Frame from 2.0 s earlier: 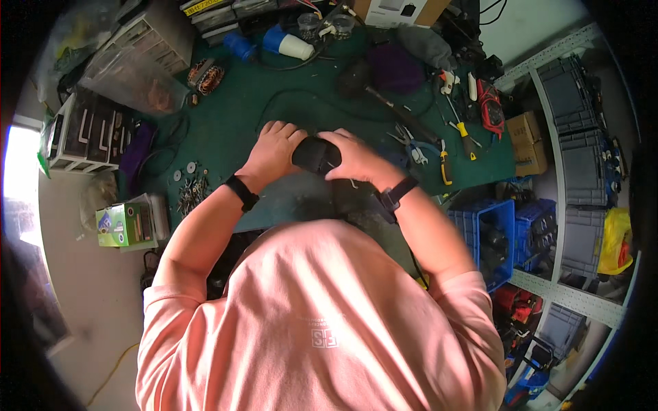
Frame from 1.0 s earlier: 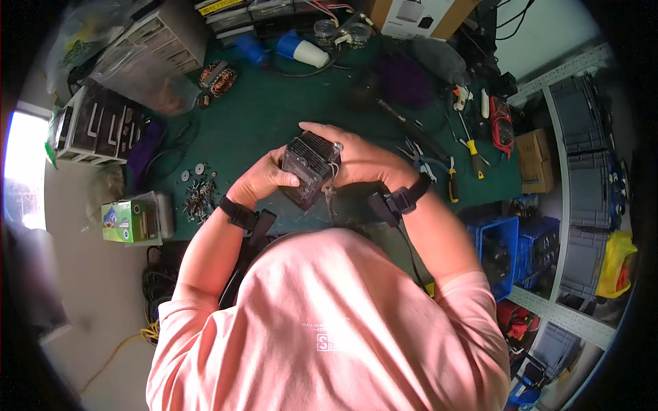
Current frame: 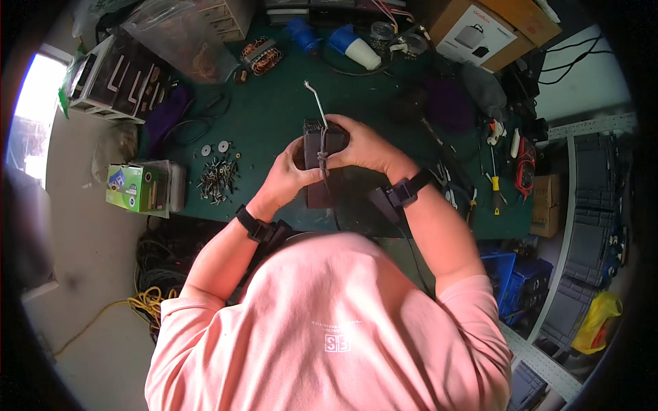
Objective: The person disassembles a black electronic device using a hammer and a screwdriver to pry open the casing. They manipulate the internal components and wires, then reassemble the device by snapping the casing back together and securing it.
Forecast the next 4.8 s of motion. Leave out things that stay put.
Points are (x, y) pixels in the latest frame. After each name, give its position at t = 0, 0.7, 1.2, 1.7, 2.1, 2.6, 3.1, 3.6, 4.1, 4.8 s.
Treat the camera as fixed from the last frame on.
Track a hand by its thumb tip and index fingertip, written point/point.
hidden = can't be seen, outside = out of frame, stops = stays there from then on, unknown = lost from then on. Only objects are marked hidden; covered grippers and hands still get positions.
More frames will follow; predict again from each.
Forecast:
black electronic device with cord: (323, 159) (324, 179) (327, 170) (342, 175) (333, 177) (331, 177) (334, 168) (339, 187) (350, 183) (344, 204)
silver offset ring wrench: (317, 103) (318, 121) (308, 109) (293, 157) (291, 156) (289, 160) (301, 158) (318, 147) (353, 136) (348, 176)
left hand: (329, 175)/(318, 140) (326, 194)/(321, 157) (329, 182)/(326, 146) (333, 184)/(321, 143) (328, 177)/(317, 156) (328, 179)/(316, 161) (339, 179)/(327, 162) (349, 183)/(336, 162) (354, 192)/(334, 156) (357, 206)/(349, 171)
right hand: (323, 167)/(321, 122) (325, 181)/(321, 143) (319, 176)/(333, 119) (335, 188)/(328, 133) (324, 193)/(323, 142) (327, 193)/(317, 149) (339, 183)/(324, 131) (307, 146)/(324, 149) (338, 132)/(349, 139) (339, 170)/(354, 175)

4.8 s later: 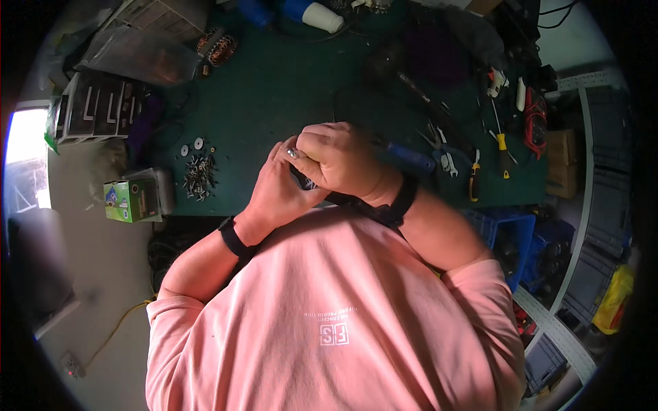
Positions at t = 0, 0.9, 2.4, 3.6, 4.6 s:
black electronic device with cord: (314, 185) (328, 199) (308, 145) (312, 159) (307, 155)
silver offset ring wrench: (298, 157) (283, 161) (302, 209) (331, 177) (327, 176)
left hand: (327, 186)/(315, 148) (329, 174)/(323, 160) (325, 170)/(303, 131) (300, 144)/(290, 135) (308, 148)/(299, 138)
right hand: (286, 153)/(307, 155) (279, 160)/(290, 155) (278, 211)/(282, 202) (346, 200)/(346, 190) (317, 162)/(333, 151)

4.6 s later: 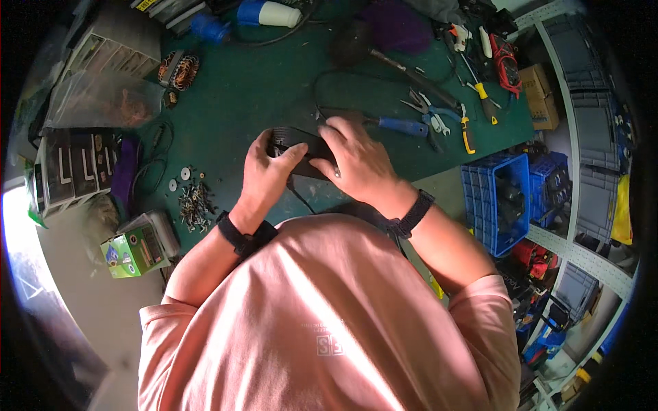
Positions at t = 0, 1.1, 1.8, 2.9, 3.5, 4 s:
silver offset ring wrench: (331, 167) (324, 118) (317, 127) (304, 160) (279, 155) (278, 167)
left hand: (303, 145)/(290, 138) (291, 133)/(295, 140) (287, 127)/(294, 135) (284, 146)/(285, 150) (257, 144)/(266, 146) (257, 153)/(262, 148)
right hand: (317, 156)/(330, 141) (309, 113)/(313, 121) (296, 122)/(308, 123) (296, 166)/(297, 132) (340, 150)/(335, 121) (336, 153)/(325, 131)

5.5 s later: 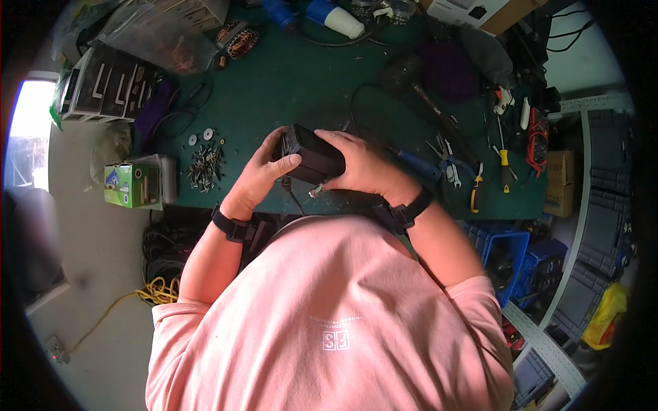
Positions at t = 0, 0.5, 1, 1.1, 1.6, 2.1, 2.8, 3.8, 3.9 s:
black electronic device with cord: (311, 156) (302, 147) (308, 136) (310, 136) (305, 167) (303, 166) (302, 161) (308, 157) (307, 156)
left hand: (301, 160)/(288, 129) (303, 174)/(286, 117) (315, 183)/(319, 142) (323, 192)/(327, 147) (242, 158)/(264, 142) (274, 182)/(276, 150) (265, 167)/(278, 162) (282, 169)/(284, 174) (282, 169)/(283, 174)
right hand: (325, 188)/(318, 131) (331, 165)/(327, 117) (318, 129)/(315, 142) (318, 133)/(318, 144) (322, 177)/(307, 151) (323, 174)/(299, 149) (307, 151)/(309, 126) (338, 166)/(319, 132) (338, 166)/(318, 131)

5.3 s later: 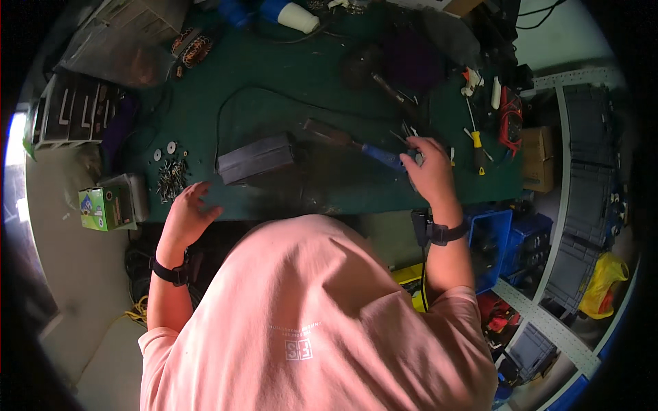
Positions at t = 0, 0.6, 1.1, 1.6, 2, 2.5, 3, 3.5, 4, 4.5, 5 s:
black electronic device with cord: (256, 158) (269, 154) (269, 166) (264, 168) (263, 169) (262, 163) (249, 153) (243, 143) (253, 152) (260, 155) (265, 160)
black plastic vent grille: (291, 148) (295, 149) (293, 156) (300, 166) (311, 168) (352, 158) (459, 218) hidden hidden hidden hidden
yellow and black ratchet wrench: (452, 157) (452, 157) (452, 157) (452, 157) (452, 157) (452, 157) (452, 157) (452, 157) (460, 166) (451, 114) (446, 117)
left hand: (218, 211)/(208, 186) (268, 181)/(264, 126) (278, 183)/(268, 136) (277, 184)/(268, 137) (277, 182)/(265, 139) (272, 180)/(260, 139) (259, 174)/(247, 133) (252, 166)/(240, 127) (261, 175)/(251, 135) (267, 177)/(256, 136) (266, 180)/(254, 143)
right hand: (404, 157)/(409, 140) (301, 154)/(308, 143) (297, 160)/(300, 152) (313, 160)/(312, 154) (334, 155)/(332, 152) (377, 154)/(374, 144) (471, 226)/(471, 221) (480, 279)/(477, 278) (454, 178)/(464, 179) (448, 126)/(455, 130) (409, 133)/(416, 124)

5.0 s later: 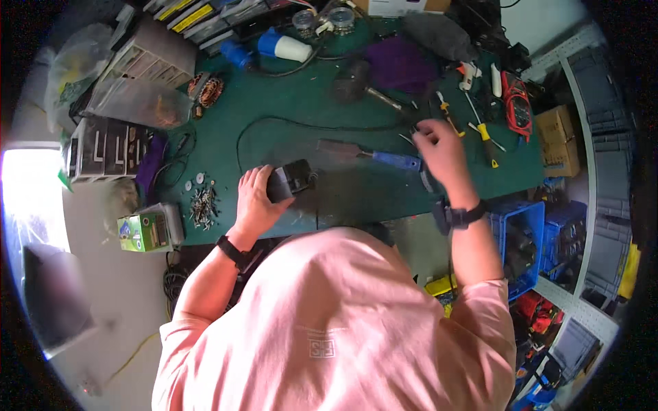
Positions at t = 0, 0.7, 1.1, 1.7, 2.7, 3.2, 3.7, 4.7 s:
black electronic device with cord: (287, 181) (267, 199) (259, 199) (261, 200) (260, 185) (258, 184) (259, 185) (257, 192)
left hand: (287, 198)/(272, 166) (275, 226)/(240, 174) (268, 221)/(233, 166) (271, 219)/(234, 162) (279, 212)/(235, 160) (276, 213)/(230, 164) (267, 220)/(232, 167) (253, 186)/(249, 177)
right hand: (414, 138)/(420, 127) (294, 206)/(266, 165) (289, 203)/(263, 167) (295, 203)/(267, 169) (286, 203)/(270, 162) (284, 199)/(270, 162) (289, 196)/(272, 163) (267, 207)/(261, 193)

